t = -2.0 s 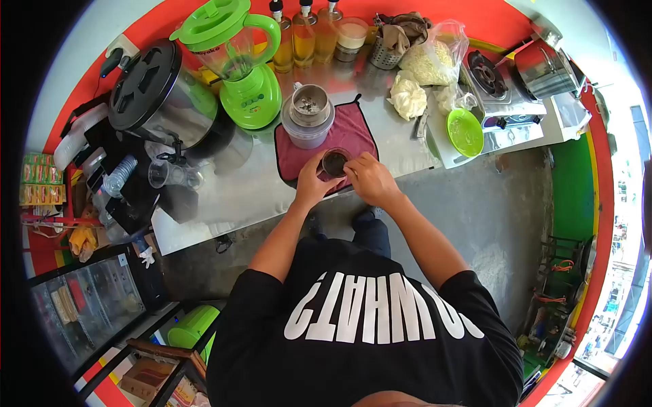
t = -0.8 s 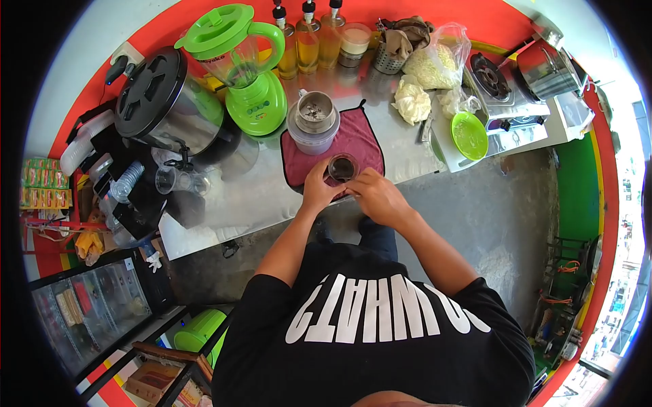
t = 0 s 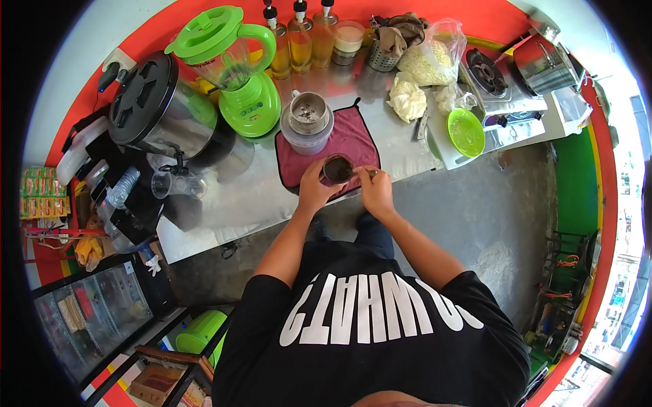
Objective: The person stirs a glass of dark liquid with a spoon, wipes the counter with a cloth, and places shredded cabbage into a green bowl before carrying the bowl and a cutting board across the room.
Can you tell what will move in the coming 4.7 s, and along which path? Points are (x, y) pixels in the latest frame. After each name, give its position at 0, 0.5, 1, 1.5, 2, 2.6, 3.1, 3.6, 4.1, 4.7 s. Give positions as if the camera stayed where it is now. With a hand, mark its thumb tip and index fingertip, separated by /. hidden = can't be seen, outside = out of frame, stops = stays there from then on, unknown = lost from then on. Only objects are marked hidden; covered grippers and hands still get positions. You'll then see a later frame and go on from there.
metal spoon: (352, 173) (364, 170) (340, 169) (357, 162) (336, 163) (349, 168) (341, 168) (356, 171) (337, 171) (339, 178)
right hand: (360, 168)/(356, 172) (374, 168)/(368, 170) (349, 181)/(345, 179) (364, 152)/(360, 159) (339, 163)/(343, 164) (353, 174)/(347, 168) (350, 181)/(348, 181) (362, 163)/(356, 169) (345, 186)/(340, 183) (348, 192)/(347, 190)

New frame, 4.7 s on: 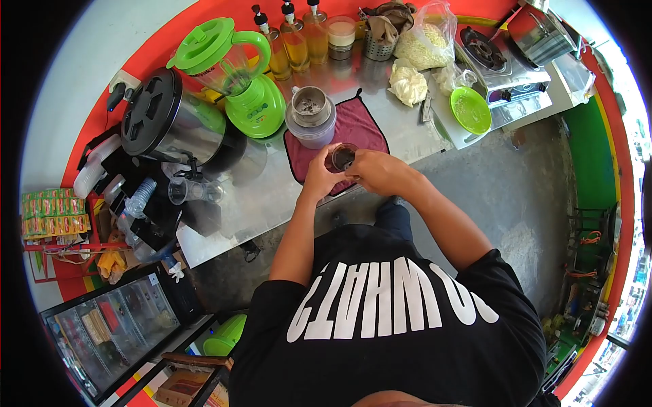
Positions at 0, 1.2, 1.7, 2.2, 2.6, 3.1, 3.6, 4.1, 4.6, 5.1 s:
glass of dark liquid: (341, 159) (343, 161) (343, 160) (345, 160) (342, 161) (345, 159) (345, 160) (345, 160) (346, 162) (359, 144)
metal spoon: (346, 165) (354, 155) (348, 166) (360, 152) (346, 149) (351, 152) (356, 166) (349, 154) (357, 150) (366, 118)
left hand: (354, 176)/(341, 146) (355, 176)/(340, 145) (354, 175)/(339, 146) (351, 175)/(339, 141) (353, 175)/(341, 140) (349, 177)/(348, 142) (348, 176)/(344, 139) (346, 176)/(343, 141) (353, 179)/(346, 144) (368, 167)/(355, 121)
right hand: (357, 178)/(356, 176) (358, 159)/(356, 158) (354, 170)/(352, 168) (363, 143)/(365, 150) (348, 151)/(352, 152) (355, 155)/(352, 151) (360, 172)/(355, 168) (357, 163)/(352, 160) (356, 147)/(359, 152) (367, 120)/(361, 112)

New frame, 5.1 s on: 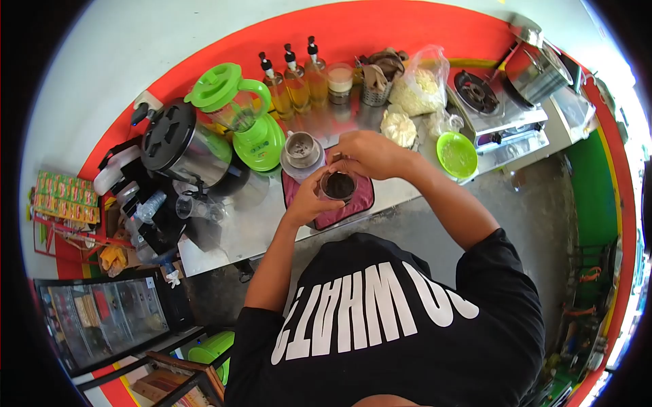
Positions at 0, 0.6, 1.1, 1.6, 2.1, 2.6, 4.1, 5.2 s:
glass of dark liquid: (337, 186) (270, 115) (257, 102) (265, 94) (274, 95) (277, 96) (269, 81) (264, 83)
metal spoon: (337, 166) (270, 50) (268, 8) (247, 32) (246, 21) (254, 29) (275, 10) (292, 32)
left hand: (343, 207)/(336, 166) (234, 123)/(292, 72) (226, 119)/(279, 59) (264, 107)/(263, 60) (283, 114)/(268, 62) (290, 121)/(279, 63) (278, 96)/(271, 46) (283, 101)/(262, 53)
right hand: (338, 168)/(334, 160) (251, 38)/(268, 52) outside/(267, 1) (227, 15)/(263, 28) (225, 3)/(258, 14) (254, 15)/(265, 25) outside/(274, 4) outside/(293, 22)

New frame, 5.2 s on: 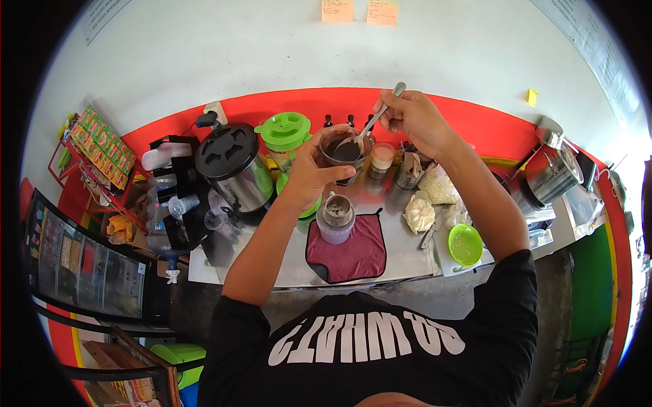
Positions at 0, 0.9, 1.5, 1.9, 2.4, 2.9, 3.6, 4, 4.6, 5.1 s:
glass of dark liquid: (344, 153) (339, 163) (335, 170) (340, 174) (342, 178) (346, 180) (342, 178) (347, 185) (356, 192) (354, 199)
metal spoon: (374, 120) (370, 152) (373, 139) (367, 162) (375, 161) (378, 168) (365, 178) (379, 158) (384, 186) (404, 168)
right hand: (383, 91)/(377, 112) (368, 146)/(369, 151) (394, 111)/(382, 130) (371, 166)/(367, 160) (393, 152)/(383, 159) (387, 160)/(384, 164) (370, 177)/(368, 181) (391, 145)/(382, 155) (379, 181)/(377, 191) (431, 143)/(414, 158)

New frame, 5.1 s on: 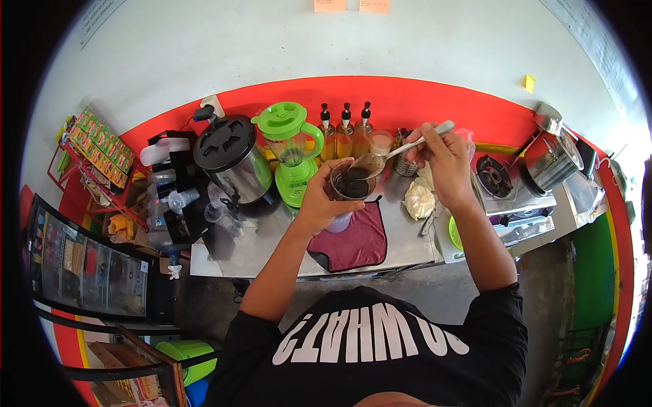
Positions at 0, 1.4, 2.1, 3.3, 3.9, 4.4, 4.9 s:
glass of dark liquid: (351, 183) (374, 184) (381, 184) (376, 203) (383, 206) (384, 207) (382, 212)
metal spoon: (399, 150) (413, 164) (441, 140) (405, 203) (427, 188) (404, 203) (404, 217)
left hand: (364, 208)/(352, 160) (385, 208)/(372, 163) (393, 209)/(383, 165) (384, 224)/(376, 185) (390, 226)/(383, 189) (392, 226)/(383, 190) (390, 229)/(382, 194)
right hand: (426, 124)/(409, 140) (436, 145)/(423, 157) (472, 124)/(450, 133) (421, 191)/(407, 200) (452, 179)/(437, 186) (410, 211)/(410, 207) (413, 211)/(404, 218)

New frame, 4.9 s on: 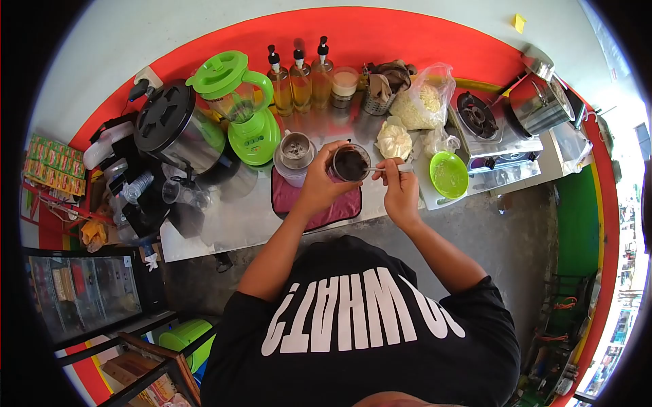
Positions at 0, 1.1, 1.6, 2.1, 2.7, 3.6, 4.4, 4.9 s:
glass of dark liquid: (349, 165) (338, 161) (342, 163) (337, 166) (335, 169) (333, 175) (333, 181) (336, 181)
metal spoon: (377, 169) (363, 162) (367, 155) (366, 151) (354, 152) (357, 175) (353, 183) (359, 180)
left hand: (361, 184)/(348, 143) (352, 183)/(335, 139) (353, 187)/(339, 141) (351, 189)/(335, 146) (350, 188)/(333, 149) (348, 193)/(331, 154) (343, 197)/(330, 164) (347, 196)/(333, 164)
right hand: (387, 161)/(376, 170) (369, 174)/(368, 163) (370, 143)/(365, 157) (380, 131)/(374, 143) (355, 163)/(355, 155) (356, 185)/(354, 178) (361, 179)/(358, 176) (369, 169)/(361, 178)

